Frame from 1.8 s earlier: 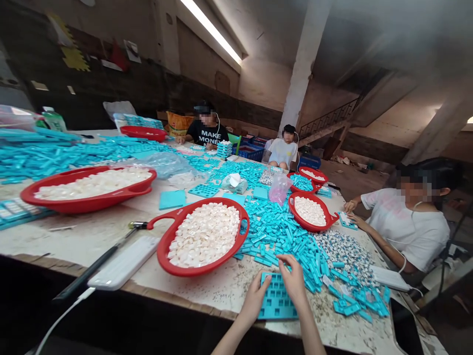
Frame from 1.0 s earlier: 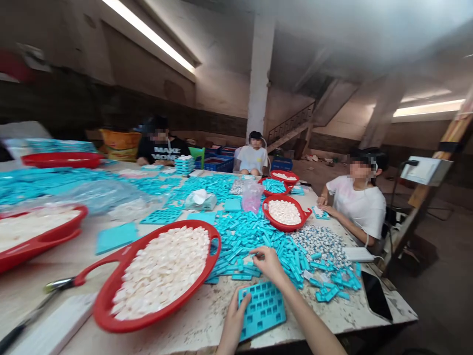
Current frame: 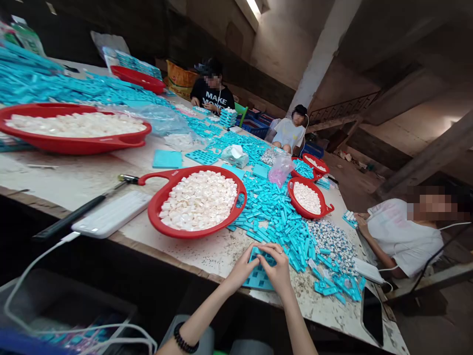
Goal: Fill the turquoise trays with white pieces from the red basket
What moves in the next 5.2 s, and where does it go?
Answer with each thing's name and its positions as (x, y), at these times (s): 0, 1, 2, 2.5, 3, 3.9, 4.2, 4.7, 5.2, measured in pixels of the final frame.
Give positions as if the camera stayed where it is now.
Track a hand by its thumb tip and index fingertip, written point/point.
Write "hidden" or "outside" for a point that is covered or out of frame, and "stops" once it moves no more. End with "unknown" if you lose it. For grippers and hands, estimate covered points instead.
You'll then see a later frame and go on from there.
small white and blue piece: hidden hidden hidden hidden (339, 237) (270, 253) (276, 253) (281, 258) (265, 258)
left hand: (260, 258)/(265, 247) (261, 248)/(261, 256) (261, 253)/(257, 255) (258, 252)/(259, 251) (260, 253)/(261, 254) (262, 254)/(260, 257) (261, 253)/(260, 257) (262, 252)/(262, 256) (263, 253)/(263, 254)
right hand: (261, 254)/(257, 249) (260, 258)/(257, 249) (282, 252)/(277, 244) (334, 244)/(333, 237) (335, 240)/(334, 238) (270, 255)/(270, 254) (278, 255)/(275, 251) (285, 258)/(280, 254) (266, 260)/(263, 258)

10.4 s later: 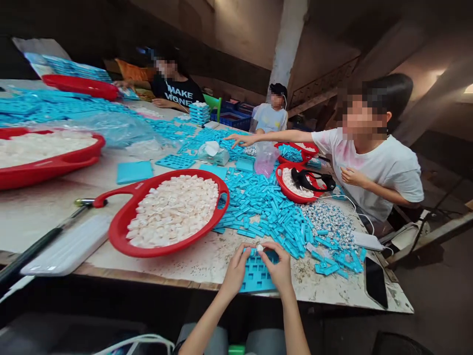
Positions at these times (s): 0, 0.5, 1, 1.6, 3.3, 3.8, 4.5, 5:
left hand: (250, 246)/(255, 249) (255, 248)/(253, 239) (259, 250)/(258, 250) (262, 245)/(258, 249) unknown
right hand: (262, 249)/(261, 246) (259, 255)/(255, 251) (261, 256)/(255, 251) (267, 257)/(255, 246) unknown

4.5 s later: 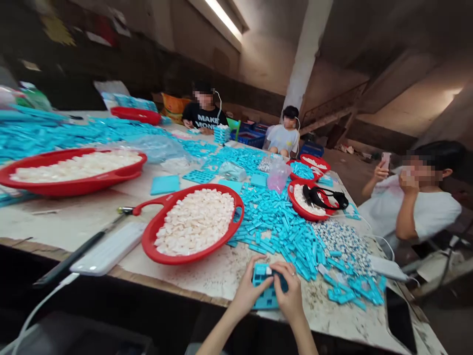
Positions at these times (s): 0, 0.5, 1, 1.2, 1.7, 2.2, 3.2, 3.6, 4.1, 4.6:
turquoise tray with square holes: (267, 287) (271, 286) (275, 288) (276, 290) (274, 288) (276, 285) (275, 292) (271, 295) stops
small white and blue piece: hidden hidden hidden hidden hidden hidden (320, 234) (273, 269) (271, 268) hidden
left hand: (271, 278)/(266, 260) (273, 279)/(269, 259) (277, 286)/(273, 277) (276, 288)/(272, 280) (273, 284)/(270, 279) (274, 277)/(269, 265) (273, 272)/(271, 269) (268, 270)/(267, 269) stops
right hand: (278, 276)/(270, 269) (271, 282)/(267, 269) (271, 286)/(264, 278) (272, 284)/(263, 279) (270, 280)/(269, 279) (287, 252)/(285, 251) (319, 236)/(316, 231) (277, 274)/(275, 271) (274, 279)/(272, 277) (274, 278)/(273, 276)

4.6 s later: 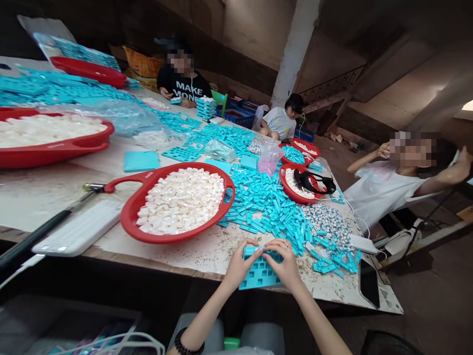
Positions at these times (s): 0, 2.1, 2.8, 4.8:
turquoise tray with square holes: (261, 268) (246, 245) (250, 262) (246, 257)
left hand: (260, 248)/(257, 248) (252, 239)/(250, 233) (248, 238)/(250, 239) (251, 244)/(244, 238)
right hand: (264, 253)/(263, 251) (239, 225)/(242, 218) (256, 242)/(255, 238) (248, 249)/(249, 238)

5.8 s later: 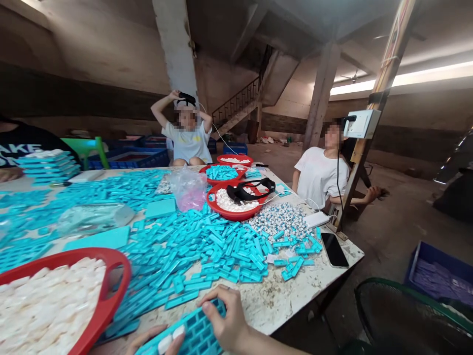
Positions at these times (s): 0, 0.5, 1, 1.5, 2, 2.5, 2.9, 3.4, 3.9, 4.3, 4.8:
turquoise tray with square holes: (188, 337) (186, 341) (186, 347) (187, 340) (187, 351) (189, 351) (192, 350) (193, 341) (196, 348) (195, 354) outside
right hand: (204, 303)/(195, 310) (206, 305)/(197, 311) (208, 306)/(200, 312) (208, 296)/(202, 302) (205, 293)/(201, 299) (203, 296)/(201, 301) (204, 296)/(201, 301) (218, 284)/(213, 283) (294, 233)/(291, 230) (296, 233)/(295, 237) (294, 233)/(293, 232)

